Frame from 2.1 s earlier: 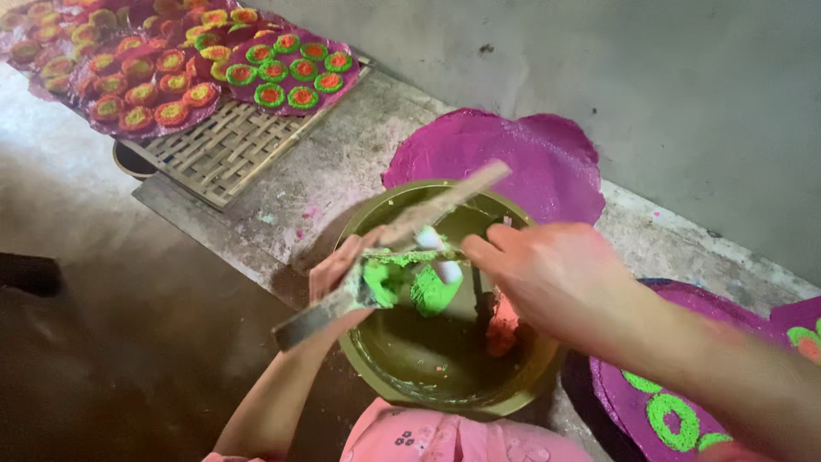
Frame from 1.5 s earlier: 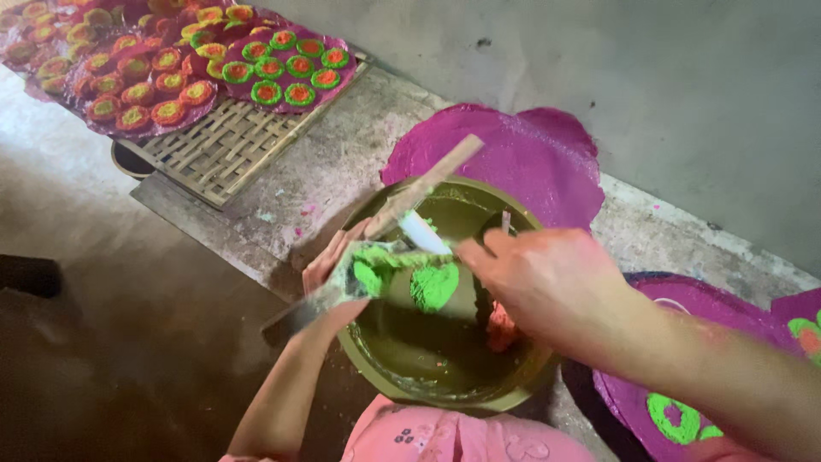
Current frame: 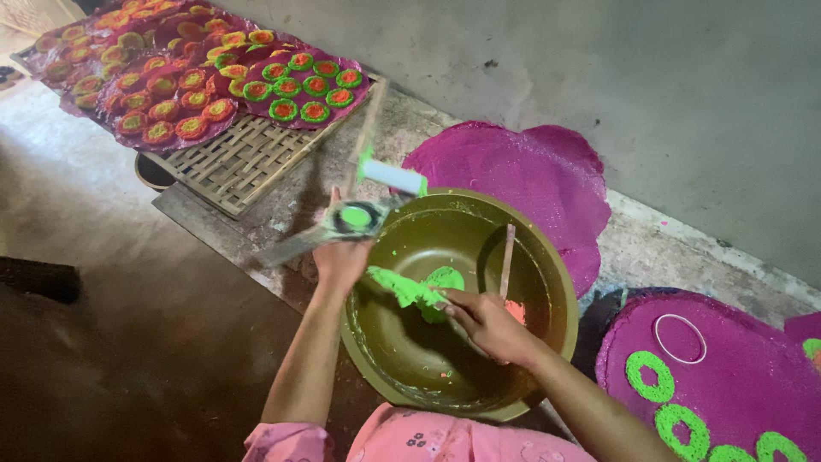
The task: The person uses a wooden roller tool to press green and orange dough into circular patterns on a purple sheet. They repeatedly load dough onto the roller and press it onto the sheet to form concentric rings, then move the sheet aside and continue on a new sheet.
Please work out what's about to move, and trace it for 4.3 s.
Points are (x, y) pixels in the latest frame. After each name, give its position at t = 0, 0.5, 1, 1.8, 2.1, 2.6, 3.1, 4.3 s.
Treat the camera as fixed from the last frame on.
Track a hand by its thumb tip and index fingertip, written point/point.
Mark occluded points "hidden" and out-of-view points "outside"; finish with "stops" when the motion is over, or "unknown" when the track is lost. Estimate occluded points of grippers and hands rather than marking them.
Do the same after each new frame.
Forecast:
wooden dough press with brass nozzle (green dough): (357, 213) (475, 293) (458, 402) (727, 458) outside outside outside (707, 372)
wooden spatula for green dough: (421, 294) (432, 294) (443, 294) stops
white plastic ring: (680, 339) (680, 339) (680, 339) (680, 339) (680, 339) (680, 339) (639, 385) (664, 395)
round purple sheet with green dough rings: (712, 391) (712, 391) (712, 391) (712, 391) (710, 412) (703, 401) (720, 401) (720, 401)
left hand: (374, 230)/(356, 197) (447, 342)/(467, 310) (455, 400)/(459, 358) (665, 394)/(665, 338) (690, 327)/(653, 277) (633, 381)/(598, 345) (621, 430)/(639, 406) (610, 283)/(628, 277)
right hand: (454, 307)/(437, 288) (541, 257)/(533, 193) (502, 432)/(480, 409) outside outside outside outside (753, 396)/(727, 443)

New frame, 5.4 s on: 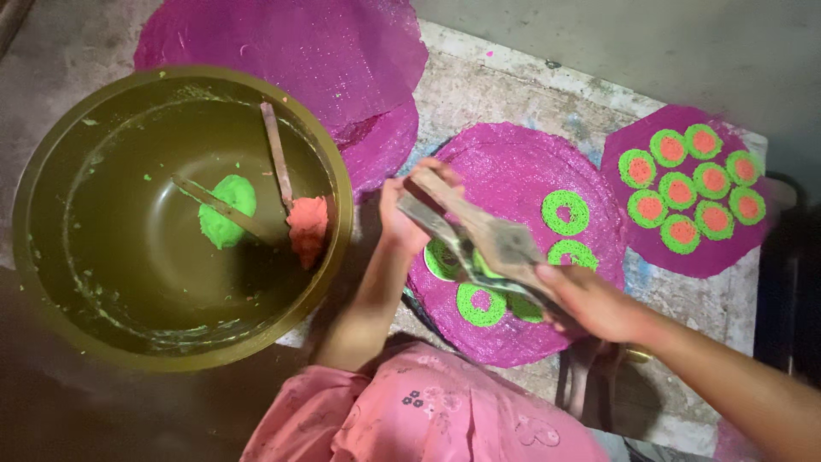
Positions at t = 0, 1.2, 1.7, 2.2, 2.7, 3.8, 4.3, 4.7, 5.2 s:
wooden dough press with brass nozzle (green dough): (498, 250) (667, 318) (546, 243) (545, 235) (515, 237) (653, 310) (662, 315) (661, 311) (648, 305)
white plastic ring: (446, 259) (510, 250) (505, 255) (505, 255) (505, 255) (508, 249) (511, 244) (462, 191) (463, 190)
left hand: (403, 169)/(437, 157) (498, 273)/(512, 204) (451, 139)/(486, 158) (469, 144)/(483, 159) (434, 139)/(460, 162) (497, 282)/(512, 209) (503, 279)/(507, 200) (469, 214)/(470, 170) (491, 245)/(495, 208)
right hand: (545, 265)/(542, 309) (717, 382)/(623, 342) (589, 259)/(578, 313) (581, 252)/(582, 283) (552, 252)/(549, 283) (678, 361)/(606, 334) (684, 367)/(610, 337) (683, 360)/(612, 335) (675, 357)/(607, 331)

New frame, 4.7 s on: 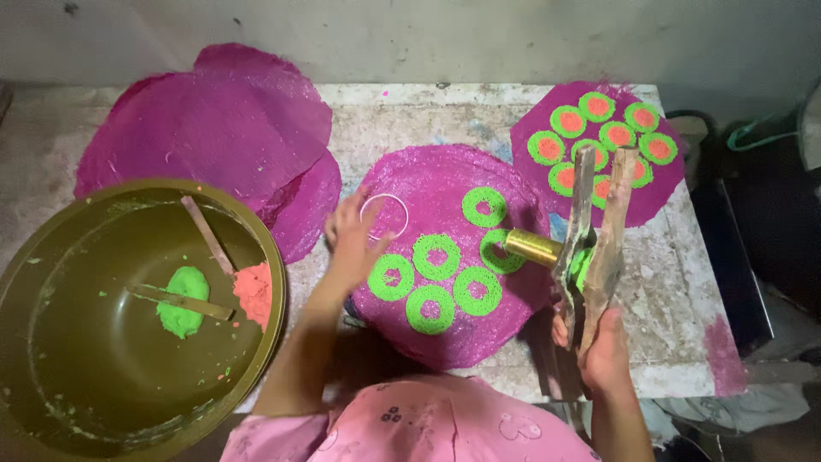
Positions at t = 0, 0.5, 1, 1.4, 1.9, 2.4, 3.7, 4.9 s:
wooden dough press with brass nozzle (green dough): (590, 267) (576, 266) (476, 290) (334, 454) (74, 436) (19, 375) (13, 381) (23, 365)
wooden spatula for green dough: (182, 302) (182, 302) (182, 302) (182, 302) (182, 302) (190, 304) (212, 350) outside
left hand: (397, 236)/(385, 197) (424, 256)/(418, 223) (431, 313)/(426, 263) outside/(304, 450) outside/(102, 436) (68, 391)/(46, 371) (53, 383)/(6, 362) (51, 363)/outside
right hand: (621, 306)/(561, 303) (611, 305)/(554, 301) (501, 358)/(494, 322) outside/(392, 392) (283, 431)/(294, 381) (147, 306)/(133, 284) (239, 351)/(247, 343) (76, 385)/(33, 354)

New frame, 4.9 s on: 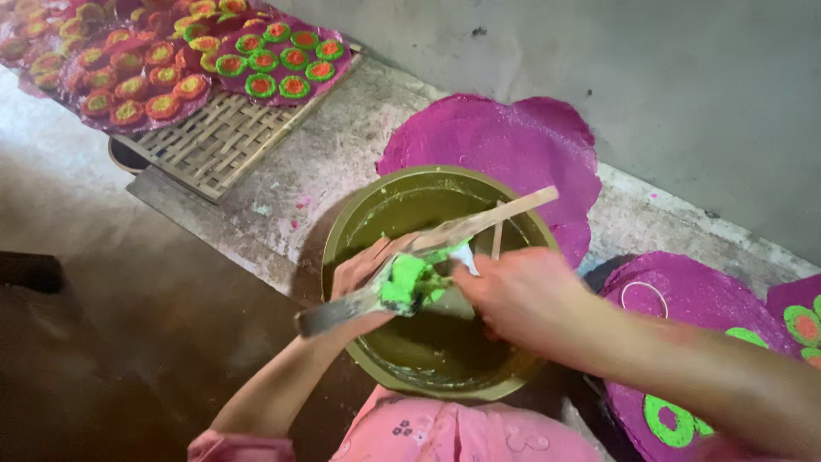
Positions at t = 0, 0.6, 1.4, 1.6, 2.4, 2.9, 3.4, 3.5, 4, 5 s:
wooden dough press with brass nozzle (green dough): (404, 272) (407, 265) (401, 273) (357, 246) (358, 222) (397, 259) (451, 374) (493, 408) (627, 431) outside
wooden spatula for green dough: (439, 280) (433, 271) (415, 289) (425, 260) (403, 262) (446, 283) stops
white plastic ring: (644, 302) (644, 302) (644, 302) (644, 302) (644, 302) (644, 302) (644, 302) (644, 302) (644, 302) (633, 361)
round purple sheet with green dough rings: (693, 353) (693, 353) (693, 353) (693, 353) (693, 353) (693, 353) (693, 353) (693, 353) (693, 353) (695, 382)
left hand: (412, 280)/(407, 242) (415, 285)/(420, 243) (410, 287)/(422, 249) (375, 260)/(368, 228) (367, 242)/(355, 214) (400, 308)/(420, 295) (451, 388)/(457, 345) (468, 405)/(481, 371) (592, 410)/(611, 378) (609, 398)/(624, 355)
right hand: (484, 318)/(467, 277) (483, 312)/(461, 262) (442, 304)/(432, 285) (492, 303)/(468, 264) (440, 285)/(421, 258) (452, 276)/(449, 228) (553, 387)/(558, 330) (572, 460)/(571, 440) outside/(619, 430) outside

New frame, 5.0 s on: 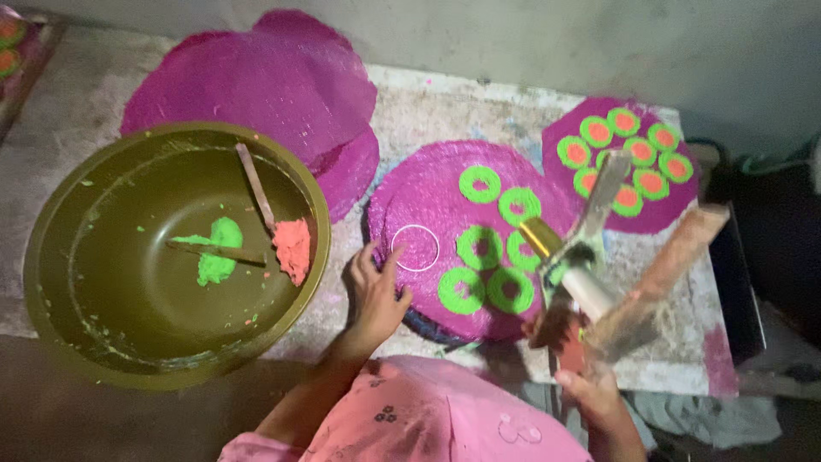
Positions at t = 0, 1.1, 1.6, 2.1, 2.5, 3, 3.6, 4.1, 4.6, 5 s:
wooden dough press with brass nozzle (green dough): (597, 289) (485, 271) (466, 241) (450, 238) (440, 222) (507, 249) (605, 246) (584, 246) (471, 197) (461, 195)
white plastic ring: (414, 248) (417, 237) (417, 237) (417, 237) (417, 237) (417, 237) (431, 223) (449, 215) (442, 213) (442, 213)
left hand: (408, 289)/(403, 247) (376, 214)/(414, 173) (371, 182)/(385, 168) (365, 177)/(374, 177) (351, 151)/(364, 154) (403, 191)/(426, 181) (439, 263)/(431, 194) (446, 219)/(436, 179) (372, 131)/(395, 135) (380, 139)/(390, 143)
right hand: (558, 376)/(568, 308) (555, 303)/(519, 314) (521, 248)/(507, 278) (491, 252)/(494, 287) (474, 241)/(474, 259) (560, 261)/(549, 299) (655, 287)/(586, 288) (629, 284)/(571, 284) (509, 199)/(519, 247) (490, 199)/(508, 239)

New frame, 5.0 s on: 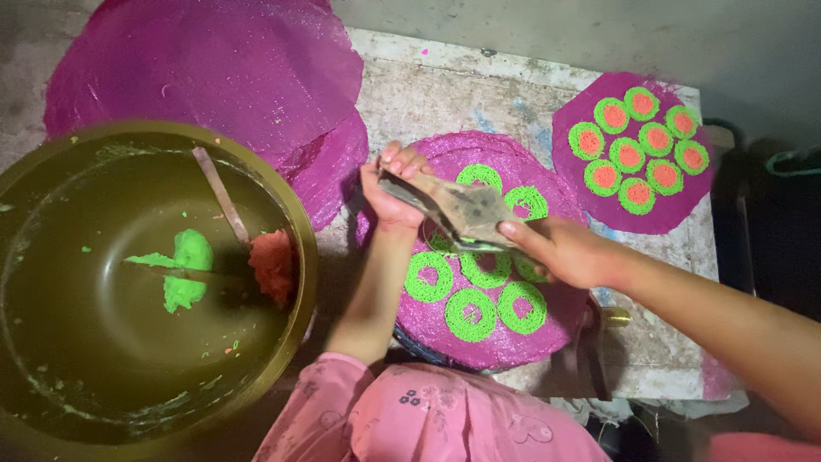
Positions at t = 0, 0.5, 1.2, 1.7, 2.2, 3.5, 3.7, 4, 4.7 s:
wooden dough press with brass nozzle (green dough): (468, 216) (446, 207) (597, 230) (639, 273) (636, 278) (688, 295) (663, 317) (651, 320) (646, 321)
wooden dough press with brass nozzle (orange dough): (590, 327) (590, 327) (590, 327) (590, 327) (590, 327) (590, 327) (590, 327) (590, 327) (650, 406)
white plastic ring: (445, 232) (445, 232) (452, 230) (452, 229) (452, 229) (385, 206) (384, 249) (378, 290) (356, 342)
left hand: (371, 145)/(384, 152) (346, 126)/(361, 140) (447, 264)/(464, 249) (450, 255)/(450, 249) (438, 245)/(443, 240) (399, 233)/(355, 161) (394, 275)/(351, 203) (383, 317)/(357, 247) (369, 334)/(364, 295)
right hand: (503, 225)/(518, 262) (478, 223)/(487, 235) (654, 275)/(589, 274) (679, 326)/(602, 301) (670, 333)/(598, 305) (672, 334)/(658, 326) (639, 343)/(679, 367) (632, 346)/(672, 370) (587, 394)/(617, 370)

